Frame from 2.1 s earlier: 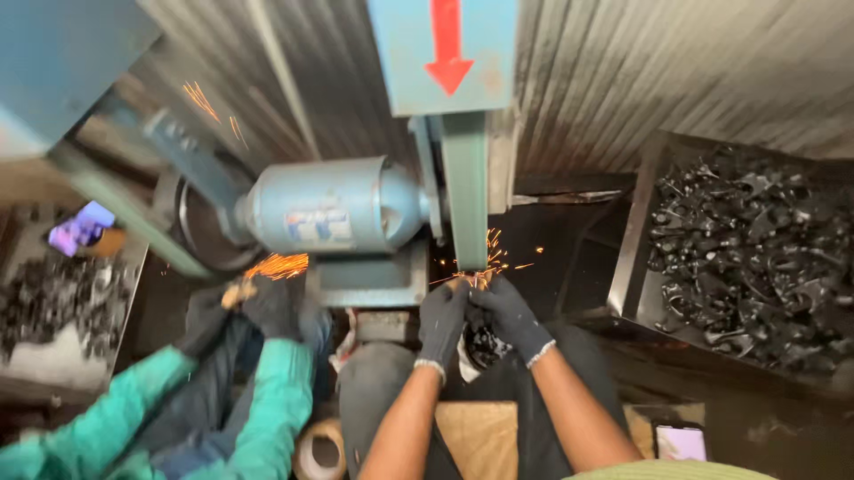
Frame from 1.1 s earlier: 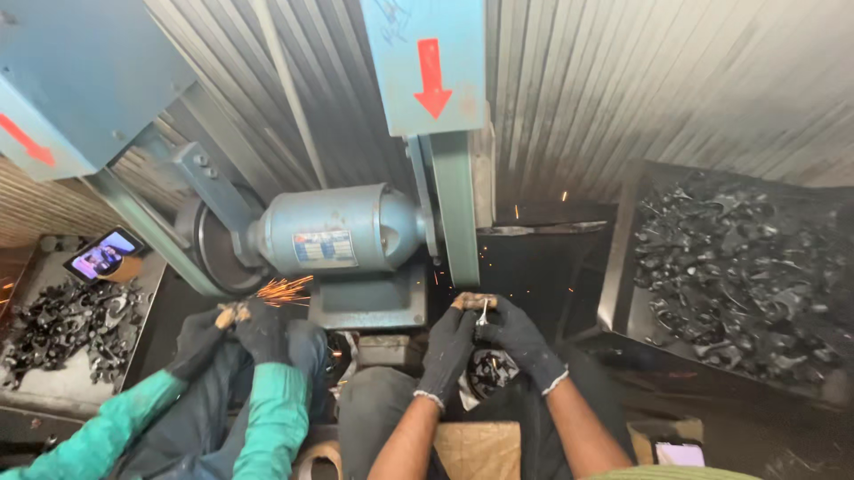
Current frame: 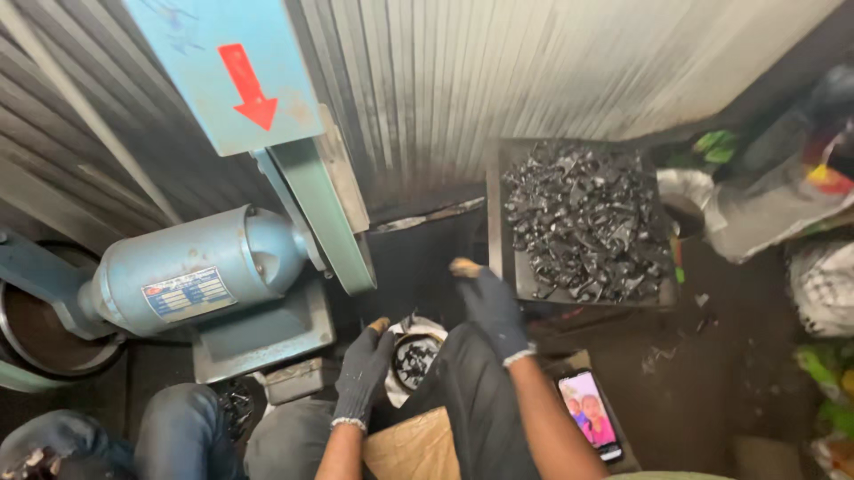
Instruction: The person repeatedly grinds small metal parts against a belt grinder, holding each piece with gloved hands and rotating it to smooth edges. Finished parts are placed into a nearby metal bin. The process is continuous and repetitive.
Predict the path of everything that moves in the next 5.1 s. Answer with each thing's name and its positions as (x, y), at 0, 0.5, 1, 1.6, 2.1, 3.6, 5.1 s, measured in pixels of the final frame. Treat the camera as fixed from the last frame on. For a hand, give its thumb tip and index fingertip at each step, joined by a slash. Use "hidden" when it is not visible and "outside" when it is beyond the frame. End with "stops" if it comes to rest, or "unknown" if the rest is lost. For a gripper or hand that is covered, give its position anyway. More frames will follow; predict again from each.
small dark metal part: hidden (516, 256) (408, 335) (377, 316) (377, 307) (379, 303) (383, 303)
left hand: (390, 328)/(383, 316) (429, 329)/(429, 315) (391, 336)/(399, 330) (372, 320)/(362, 332) (376, 307)/(373, 324) (367, 311)/(372, 307) (382, 305)/(379, 302)
right hand: (466, 287)/(461, 269) (518, 259)/(519, 245) (422, 340)/(411, 313) (386, 318)/(379, 320) (391, 303)/(387, 303) (382, 303)/(382, 304) (392, 302)/(390, 309)

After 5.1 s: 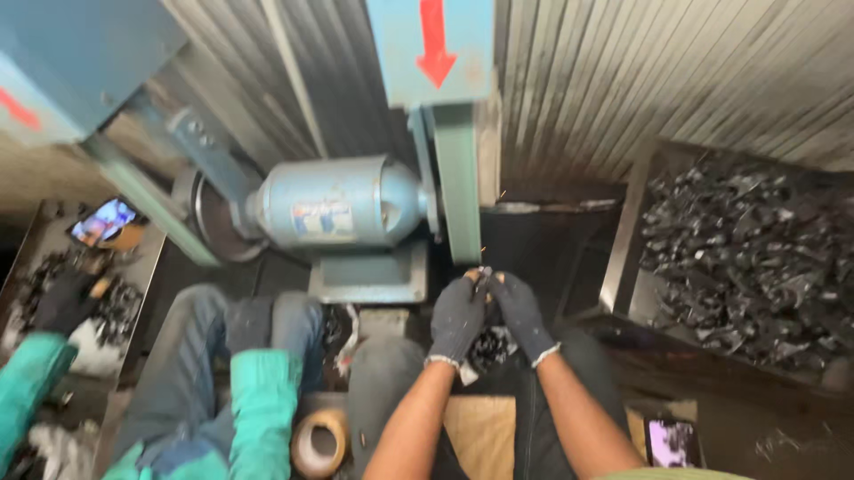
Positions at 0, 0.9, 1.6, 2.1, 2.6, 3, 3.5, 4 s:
small dark metal part: (483, 280) (475, 279) (489, 277) (479, 309) (472, 282) (479, 296) (474, 278) (471, 281)
left hand: (482, 282)/(480, 278) (467, 283)/(462, 291) (479, 284)/(477, 282) (474, 305)/(481, 316) (463, 288)/(470, 300) (473, 300)/(475, 297) (466, 283)/(467, 283) (467, 290)/(475, 296)
right hand: (492, 281)/(487, 288) (482, 281)/(475, 284) (498, 285)/(499, 278) (479, 333)/(472, 298) (469, 291)/(464, 298) (478, 310)/(472, 284) (473, 298)/(465, 276) (467, 288)/(460, 286)

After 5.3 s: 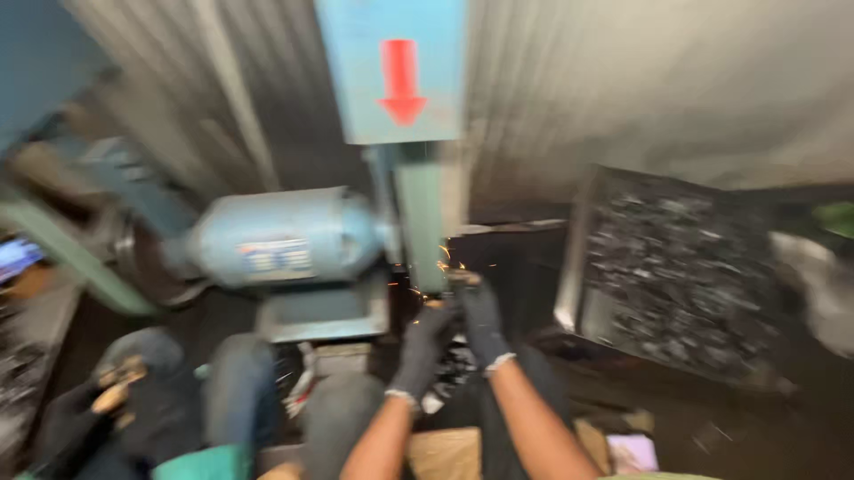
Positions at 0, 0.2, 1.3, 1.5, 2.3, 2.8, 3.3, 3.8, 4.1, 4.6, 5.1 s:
small dark metal part: (451, 289) (456, 313) hidden hidden hidden hidden hidden hidden hidden hidden hidden
small dark metal part: hidden hidden hidden hidden (593, 297) (447, 350) (447, 354) (456, 354) (468, 357) (478, 380) (474, 376)
left hand: (448, 310)/(458, 306) (440, 324)/(442, 319) (476, 374)/(463, 365) (474, 382)/(459, 372) (471, 380)/(463, 368) (456, 378)/(458, 342) (457, 374)/(440, 331) (457, 362)/(456, 346) (465, 368)/(464, 347) (469, 394)/(469, 360) (469, 391)/(465, 366)
right hand: (457, 282)/(452, 275) (481, 305)/(478, 295) (660, 442)/(681, 420) outside/(684, 450) (572, 305)/(592, 296) (446, 369)/(457, 361) (463, 365)/(472, 356) (614, 441)/(639, 400) (634, 456)/(677, 437) (480, 401)/(485, 390) (509, 407)/(511, 385)

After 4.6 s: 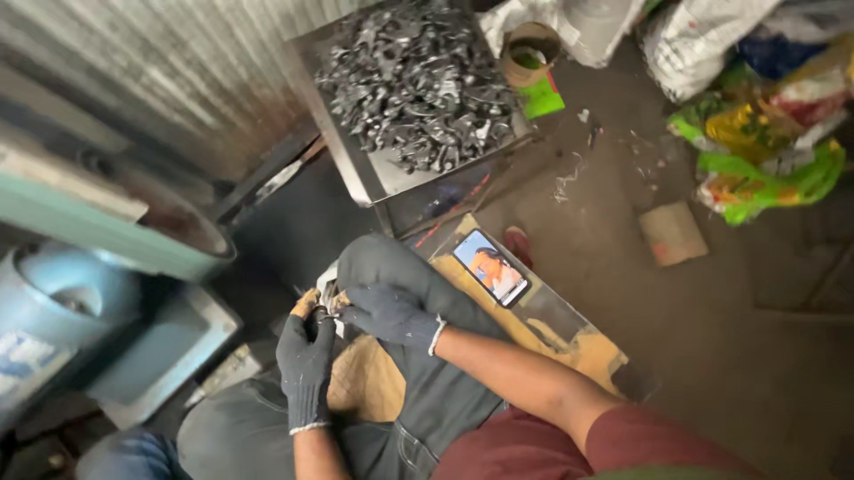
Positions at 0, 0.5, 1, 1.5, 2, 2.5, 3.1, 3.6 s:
small dark metal part: (327, 300) (326, 299) (325, 294) (311, 309) (274, 291) (262, 289) (251, 289) (284, 261)
left hand: (328, 316)/(311, 292) (328, 314)/(314, 298) (333, 301)/(316, 287) (322, 320)/(300, 302) (277, 319)/(259, 310) (255, 306)/(262, 313) (242, 294)/(241, 291) (269, 282)/(262, 268)
right hand: (337, 314)/(340, 302) (365, 298)/(356, 281) (475, 239)/(491, 213) (325, 310)/(320, 304) (295, 293)/(294, 293) (269, 287)/(264, 288) (268, 283)/(261, 282) (300, 264)/(295, 260)

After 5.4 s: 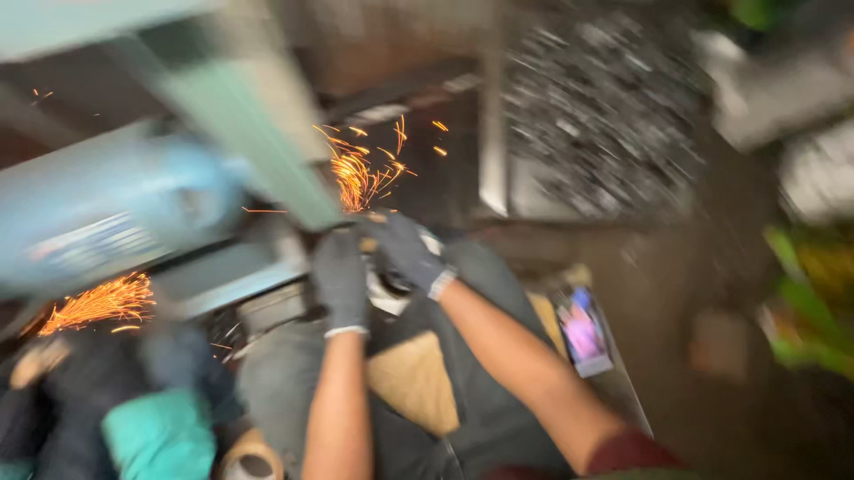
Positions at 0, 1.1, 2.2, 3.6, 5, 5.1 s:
small dark metal part: (359, 223) (341, 232) (352, 254) (356, 225) (346, 223) (359, 234)
left hand: (349, 231)/(353, 232) (337, 245)/(332, 255) (351, 260)/(344, 251) (356, 242)/(364, 239) (346, 235)/(358, 233) (349, 243)/(356, 240)
right hand: (371, 225)/(362, 222) (349, 230)/(353, 229) (363, 264)/(368, 247) (362, 246)/(342, 231) (349, 235)/(335, 231) (358, 255)/(345, 234)

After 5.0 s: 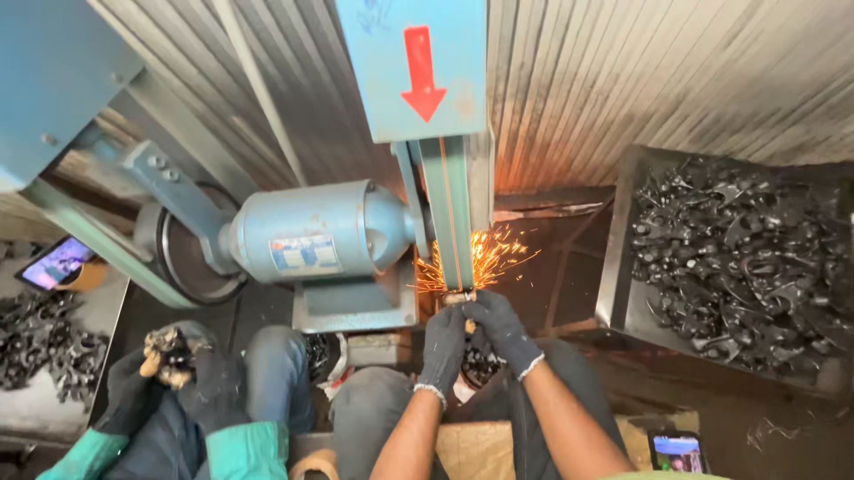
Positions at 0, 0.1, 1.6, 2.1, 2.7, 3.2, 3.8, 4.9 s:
small dark metal part: hidden hidden hidden hidden (621, 301) (489, 349) (459, 324) (464, 302)
left hand: (457, 308)/(466, 310) (459, 315)/(464, 315) (517, 355)/(508, 335) (507, 371)/(496, 356) (494, 363)/(486, 342) (488, 361)/(488, 334) (452, 327)/(446, 326) (460, 301)/(459, 303)
right hand: (461, 308)/(450, 301) (466, 327)/(459, 306) (618, 317)/(636, 310) (631, 319)/(651, 317) (611, 305)/(618, 292) (491, 360)/(504, 355) (467, 321)/(461, 320) (480, 302)/(474, 298)

